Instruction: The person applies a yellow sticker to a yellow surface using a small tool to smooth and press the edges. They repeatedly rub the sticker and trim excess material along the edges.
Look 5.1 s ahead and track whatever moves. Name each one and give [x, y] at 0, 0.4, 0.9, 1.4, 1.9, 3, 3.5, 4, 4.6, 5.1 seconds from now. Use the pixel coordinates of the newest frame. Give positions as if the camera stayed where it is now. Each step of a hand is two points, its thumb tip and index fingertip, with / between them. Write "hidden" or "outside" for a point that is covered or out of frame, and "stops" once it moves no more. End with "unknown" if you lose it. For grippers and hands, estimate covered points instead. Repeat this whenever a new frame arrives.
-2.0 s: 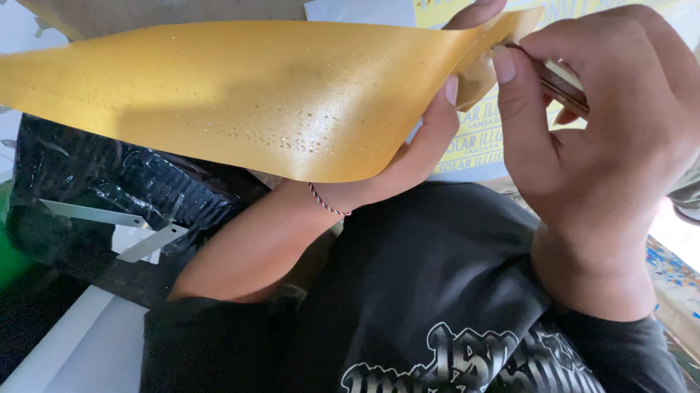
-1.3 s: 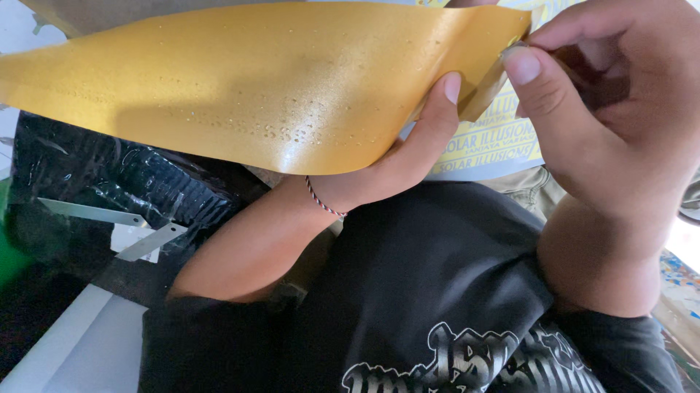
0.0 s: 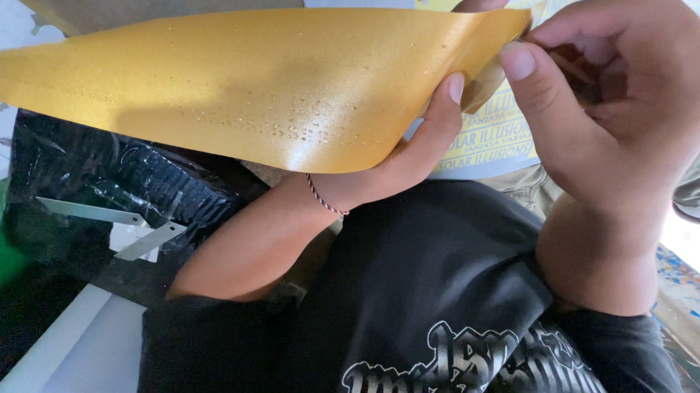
gold vinyl sheet: [262, 85] [263, 83] [163, 54] [207, 60] [213, 61] [215, 65] [216, 54] [215, 62] [224, 71] [224, 68]
craft knife: [574, 74] [576, 72] [595, 54] [517, 66] [506, 77] [510, 77] [518, 73] [518, 74] [509, 75] [508, 76]
small gold letter sticker: [514, 36] [507, 43] [521, 34] [455, 62] [451, 74] [450, 73] [453, 72] [454, 72] [450, 72] [448, 71]
left hand: [463, 93]/[466, 75] [467, 91]/[470, 74] [350, 3]/outside [371, 21]/outside [382, 28]/[402, 21] [392, 34]/[410, 22] [391, 15]/[412, 28] [390, 26]/[403, 31] [394, 33]/[411, 21] [391, 36]/[405, 13]
right hand: [537, 81]/[563, 55] [531, 71]/[559, 50] [540, 52]/[559, 46] [471, 68]/[488, 65] [470, 74]/[482, 73] [469, 76]/[488, 76] [475, 75]/[496, 76] stops

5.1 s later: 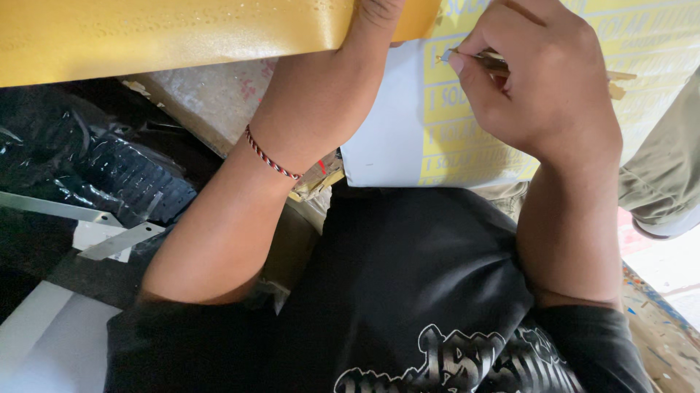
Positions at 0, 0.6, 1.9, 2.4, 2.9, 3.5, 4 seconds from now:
left hand: [383, 8]/outside [375, 36]/outside [384, 24]/outside [389, 35]/outside [387, 21]/outside [392, 11]/[407, 9] [388, 15]/[402, 16]

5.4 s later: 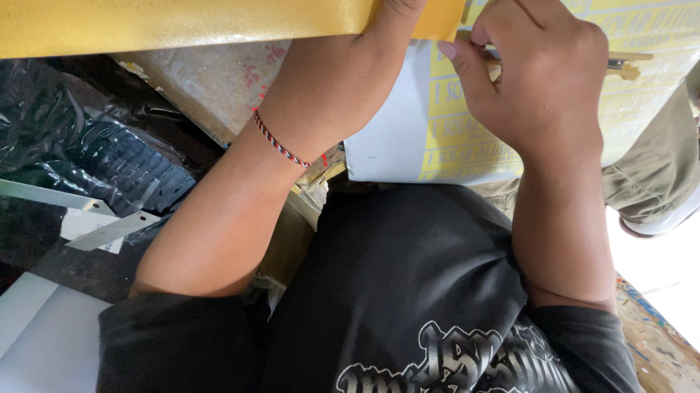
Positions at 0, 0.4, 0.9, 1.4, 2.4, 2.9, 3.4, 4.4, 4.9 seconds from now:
gold vinyl sheet: [217, 22] [216, 22] [217, 24] [223, 25] [102, 16] outside outside outside outside
craft knife: [495, 55] [493, 52] [497, 51] [496, 51] [524, 57] [536, 37] [570, 2] outside outside
small gold letter sticker: hidden hidden hidden hidden [460, 49] [467, 28] hidden hidden hidden
left hand: outside/[411, 20] outside/[413, 14] outside/[410, 22] [399, 13]/[406, 7] [456, 2]/[430, 49] unknown
right hand: [472, 59]/[490, 60] [466, 59]/[489, 59] [470, 56]/[490, 54] [465, 57]/[488, 49] [498, 50]/[504, 55] [510, 34]/[513, 29] outside outside outside

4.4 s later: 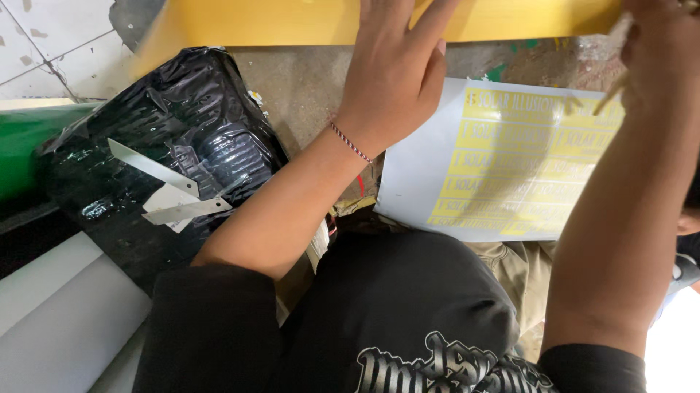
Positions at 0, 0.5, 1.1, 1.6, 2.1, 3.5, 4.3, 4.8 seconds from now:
gold vinyl sheet: [345, 21] [352, 6] outside hidden hidden hidden hidden hidden
craft knife: [615, 90] [611, 104] [581, 126] [543, 124] [532, 129] [535, 132] [527, 131] [524, 128]
small gold letter sticker: hidden hidden [543, 106] [478, 117] [472, 123] [484, 124] [481, 123] hidden
left hand: [432, 41]/outside [444, 58]/[468, 26] [461, 126]/[459, 103] [438, 118]/[465, 98] [440, 125]/[473, 112] [442, 140]/[477, 117] [447, 132]/[472, 123] [458, 138]/[488, 125]
right hand: outside/[647, 7] [650, 13]/[656, 19] [555, 122]/[573, 101] [510, 130]/[499, 116] [508, 131]/[493, 124] [523, 150]/[512, 132] [515, 148]/[514, 132] [514, 148]/[520, 131]

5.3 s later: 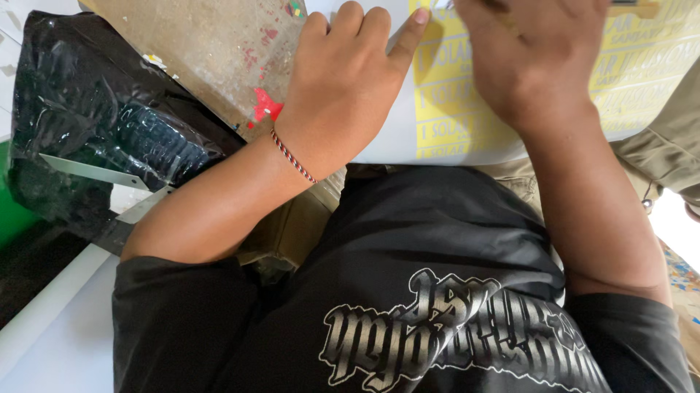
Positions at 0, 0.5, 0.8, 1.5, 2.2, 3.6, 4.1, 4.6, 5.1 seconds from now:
craft knife: [623, 5] [564, 45] [533, 66] [469, 109] [509, 83] outside outside outside outside
left hand: [377, 57]/[415, 14] [373, 67]/[416, 19] [381, 73]/[418, 17] [376, 83]/outside [377, 76]/outside [362, 83]/outside [390, 54]/outside [391, 53]/outside [394, 50]/outside
right hand: [477, 40]/[485, 9] [667, 132]/[686, 115] [533, 257]/[540, 245] [448, 89]/[433, 44] [426, 77]/[416, 34] outside outside outside outside

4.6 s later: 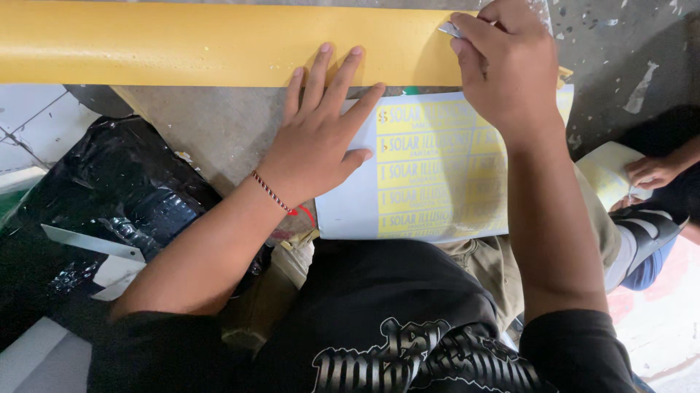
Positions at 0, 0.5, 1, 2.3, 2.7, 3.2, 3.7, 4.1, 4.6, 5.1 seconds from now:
craft knife: [503, 50] [499, 49] [497, 46] [492, 39] [490, 39] [491, 39] [492, 39] [494, 39] [493, 40] [557, 89]
right hand: [465, 43]/[457, 24] [471, 44]/[456, 27] [476, 46]/[452, 29] [480, 46]/[453, 30] [482, 50]/[449, 26] [482, 50]/[450, 25] [481, 53]/[453, 29] [485, 53]/[455, 28] [483, 53]/[450, 25] [484, 52]/[465, 50]

